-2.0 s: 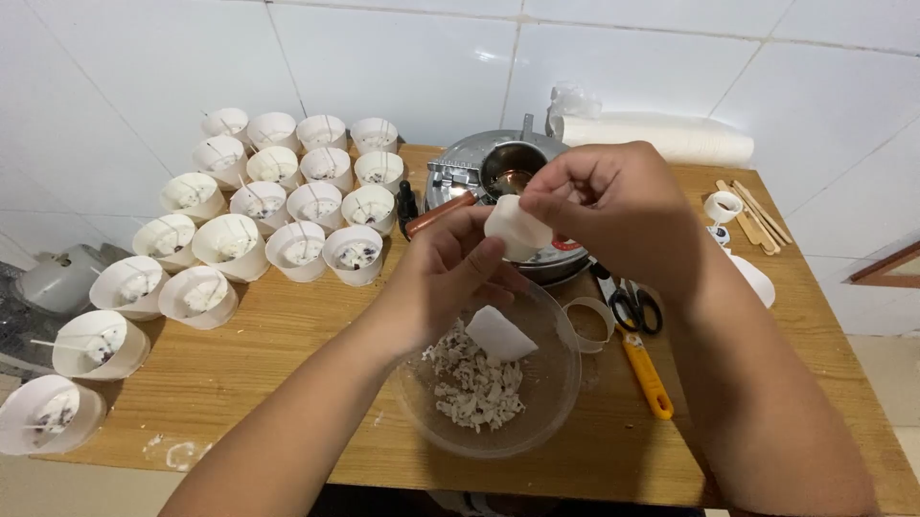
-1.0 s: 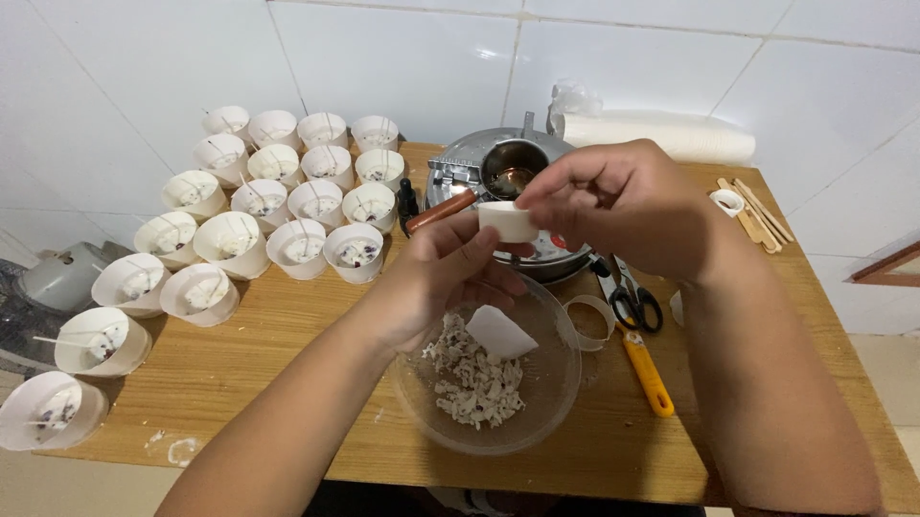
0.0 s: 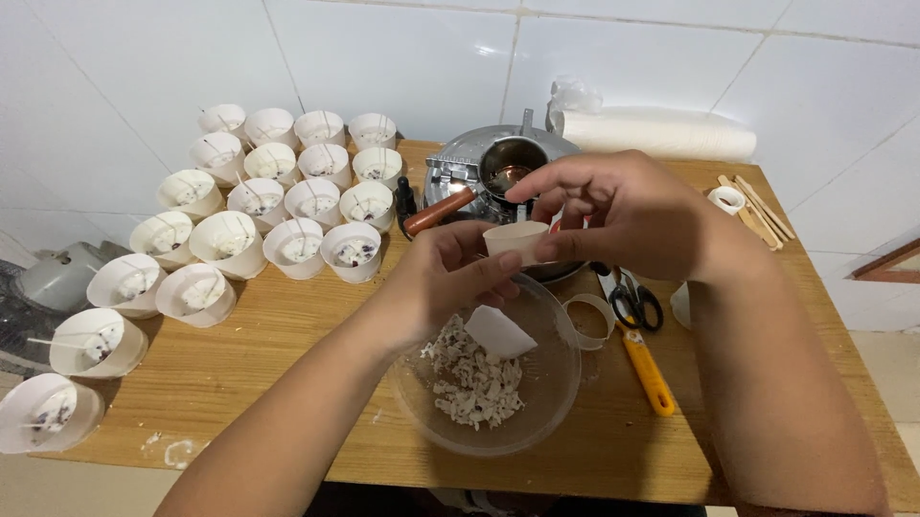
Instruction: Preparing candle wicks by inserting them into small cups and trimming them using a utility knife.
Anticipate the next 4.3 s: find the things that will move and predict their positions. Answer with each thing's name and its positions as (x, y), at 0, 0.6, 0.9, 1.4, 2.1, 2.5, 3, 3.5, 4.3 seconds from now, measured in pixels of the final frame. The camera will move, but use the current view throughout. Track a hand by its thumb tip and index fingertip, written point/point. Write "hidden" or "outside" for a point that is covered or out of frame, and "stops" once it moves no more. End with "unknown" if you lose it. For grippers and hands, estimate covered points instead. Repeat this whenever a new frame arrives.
small white paper cup: (516, 243) (503, 229) (507, 231) (514, 238) (518, 236) (521, 231) (459, 202) (461, 194) (489, 237)
thin metal spoon: hidden hidden hidden hidden hidden hidden (535, 196) (535, 197) (540, 173)
left hand: (517, 257)/(531, 240) (506, 248)/(516, 230) (518, 263)/(511, 232) (507, 269)/(500, 214) (526, 281)/(501, 210) (520, 267)/(511, 209) (475, 220)/(438, 200) (481, 223)/(438, 160) (501, 267)/(485, 208)
right hand: (538, 252)/(510, 200) (538, 239)/(516, 203) (540, 250)/(516, 209) (541, 267)/(515, 208) (531, 202)/(528, 201) (531, 195)/(537, 201) (590, 179)/(594, 174) (550, 245)/(546, 201) (578, 154)/(563, 145)

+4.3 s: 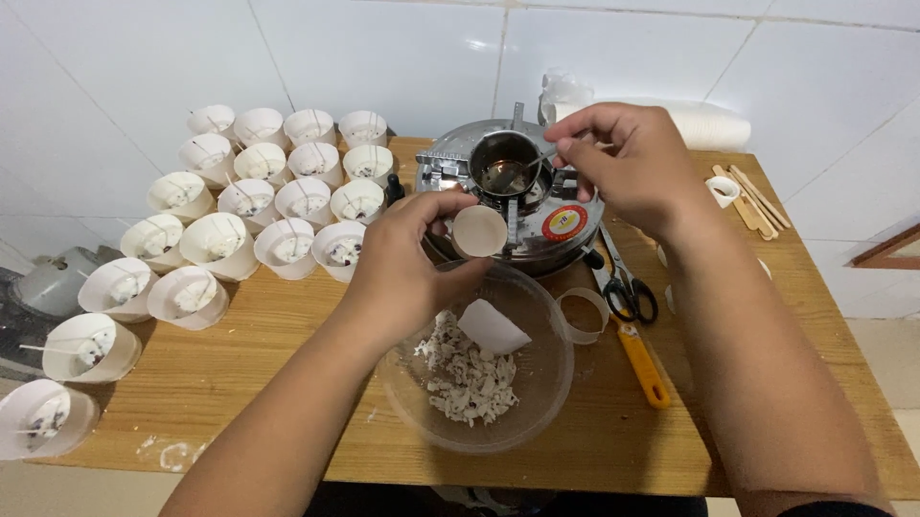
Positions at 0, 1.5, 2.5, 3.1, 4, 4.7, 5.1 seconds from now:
small white paper cup: (479, 231) (494, 241) (572, 409) (539, 370) (554, 347) (568, 344) (570, 345)
clear plastic bowl of wax flakes: (476, 358) (471, 364) (383, 318) stops
thin metal spoon: (529, 165) (532, 190) stops
left hand: (491, 261)/(474, 202) (505, 276)/(496, 220) (579, 447)/(572, 373) (547, 393)/(546, 339) (550, 374)/(533, 366) (584, 373)/(565, 315) (585, 374)/(565, 307)
right hand: (566, 146)/(551, 137) (574, 376)/(553, 363) (543, 336)/(487, 322) (567, 325)/(531, 316) (732, 211)/(724, 217) (702, 230)/(711, 240) (701, 231)/(717, 244)

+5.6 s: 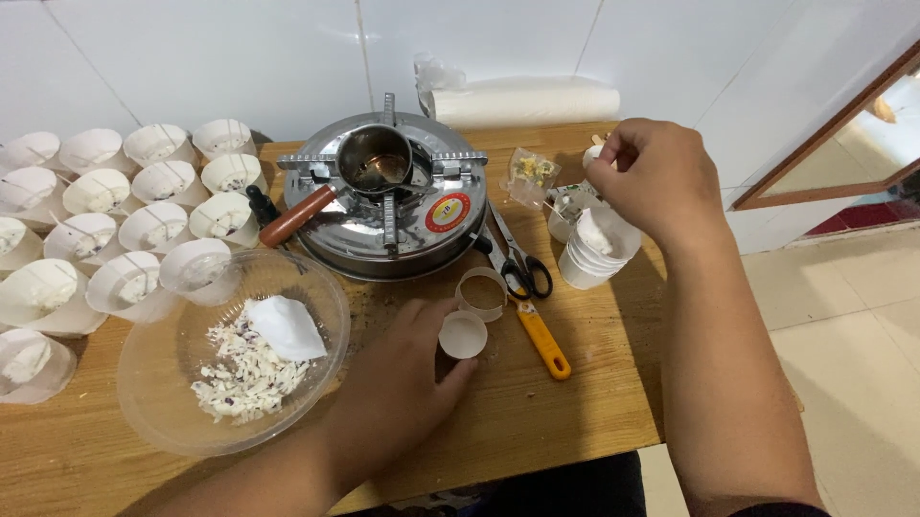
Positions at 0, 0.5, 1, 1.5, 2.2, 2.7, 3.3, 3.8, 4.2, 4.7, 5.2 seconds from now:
small white paper cup: (461, 336) (460, 337) (459, 335) (460, 336) (471, 329) (465, 332) (458, 319) (456, 317) (459, 341) (450, 343) (450, 343)
candle wick with metal tab: (586, 184) (554, 187) (459, 321) (461, 325) (470, 298) (469, 320) (457, 311) (454, 310) (491, 278) (455, 327) (457, 326)
left hand: (473, 360)/(461, 306) (485, 368)/(454, 293) (470, 367)/(466, 314) (472, 359)/(463, 324) (475, 335)/(469, 314) (477, 351)/(462, 303) (480, 350)/(453, 289) (477, 340)/(450, 289) (477, 363)/(460, 321) (459, 334)/(466, 298) (463, 335)/(474, 322)
right hand: (605, 166)/(605, 178) (596, 154)/(589, 174) (476, 306)/(481, 315) (482, 309)/(486, 314) (468, 278)/(465, 282) (464, 293)/(460, 294) (459, 302)/(452, 292) (460, 305)/(453, 298) (498, 258)/(500, 256) (461, 316)/(458, 321) (647, 147)/(639, 130)

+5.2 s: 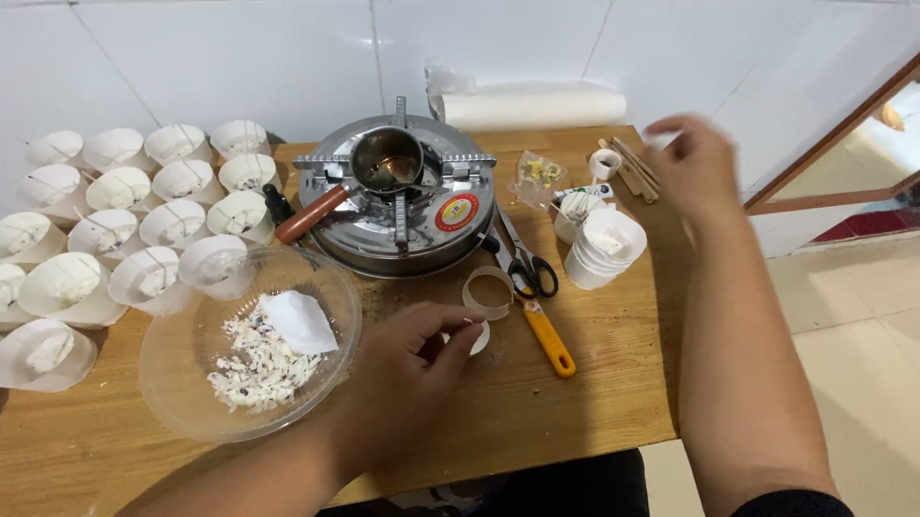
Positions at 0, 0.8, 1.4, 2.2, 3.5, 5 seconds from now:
candle wick with metal tab: (467, 322) (444, 308) (416, 300) (439, 296) (457, 258) (457, 254)
small roll of white tape: (605, 164) (593, 157) (452, 302) (468, 313) (467, 308) (460, 298)
left hand: (474, 330)/(484, 318) (467, 330)/(463, 274) (461, 331)/(427, 262) (477, 341)/(444, 253) (486, 345)/(416, 248) (463, 320)/(421, 253)
right hand: (653, 152)/(646, 135) (608, 170)/(604, 158) (476, 323)/(465, 280) (466, 258)/(470, 268) (470, 261)/(468, 249) (454, 256)/(456, 254)

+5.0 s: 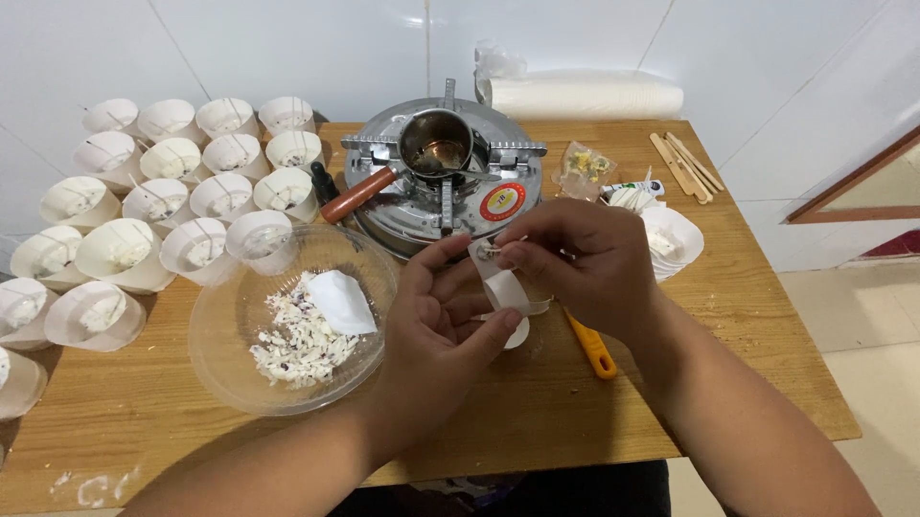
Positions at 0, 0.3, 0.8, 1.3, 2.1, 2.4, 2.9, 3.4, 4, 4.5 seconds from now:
candle wick with metal tab: (509, 246) (518, 234) (523, 242) (523, 254) (534, 236) (531, 236) (528, 265) (527, 233) outside (522, 111)
small roll of white tape: (506, 292) (509, 293) (508, 290) (510, 294) (504, 297) (504, 298) (503, 298) (467, 296) (440, 116) (428, 150)
left hand: (511, 315)/(469, 243) (517, 318)/(475, 238) (518, 318)/(488, 244) (521, 323)/(506, 254) (512, 316)/(508, 266) (512, 316)/(503, 264) (506, 315)/(503, 269) (453, 301)/(479, 264) (426, 103)/(472, 81) (411, 146)/(462, 132)
right hand: (507, 248)/(507, 246) (499, 246)/(501, 244) (504, 250)/(506, 244) (500, 259)/(499, 251) (503, 251)/(507, 254) (504, 252)/(506, 253) (504, 265)/(503, 252) (498, 254)/(498, 244) (488, 30)/(491, 6) (459, 89)/(483, 81)

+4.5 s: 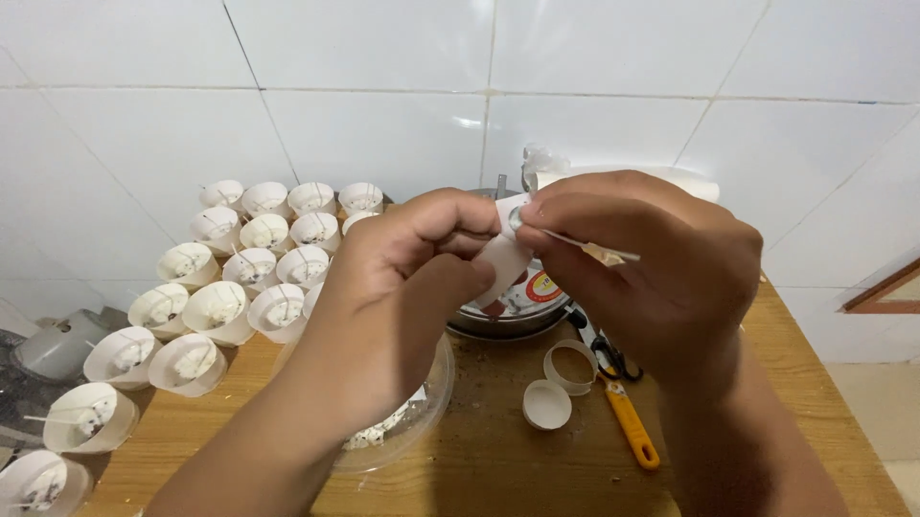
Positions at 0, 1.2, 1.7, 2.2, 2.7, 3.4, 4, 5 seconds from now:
candle wick with metal tab: (574, 243) (583, 181) (588, 198) (566, 242) (576, 254) (563, 261) (579, 258) (584, 258)
left hand: (486, 265)/(526, 256) (464, 262)/(526, 240) (491, 231)/(499, 249) (491, 236)/(492, 258) (502, 243)/(504, 269) (506, 251)/(516, 261) (513, 260)/(521, 249) (499, 245)/(506, 263)
right hand: (525, 223)/(544, 220) (553, 204)/(544, 226) (534, 215)/(541, 215) (524, 229)/(532, 214) (524, 226)/(537, 217) (529, 228)/(536, 225) (537, 254)/(580, 254) (572, 241)/(551, 226)

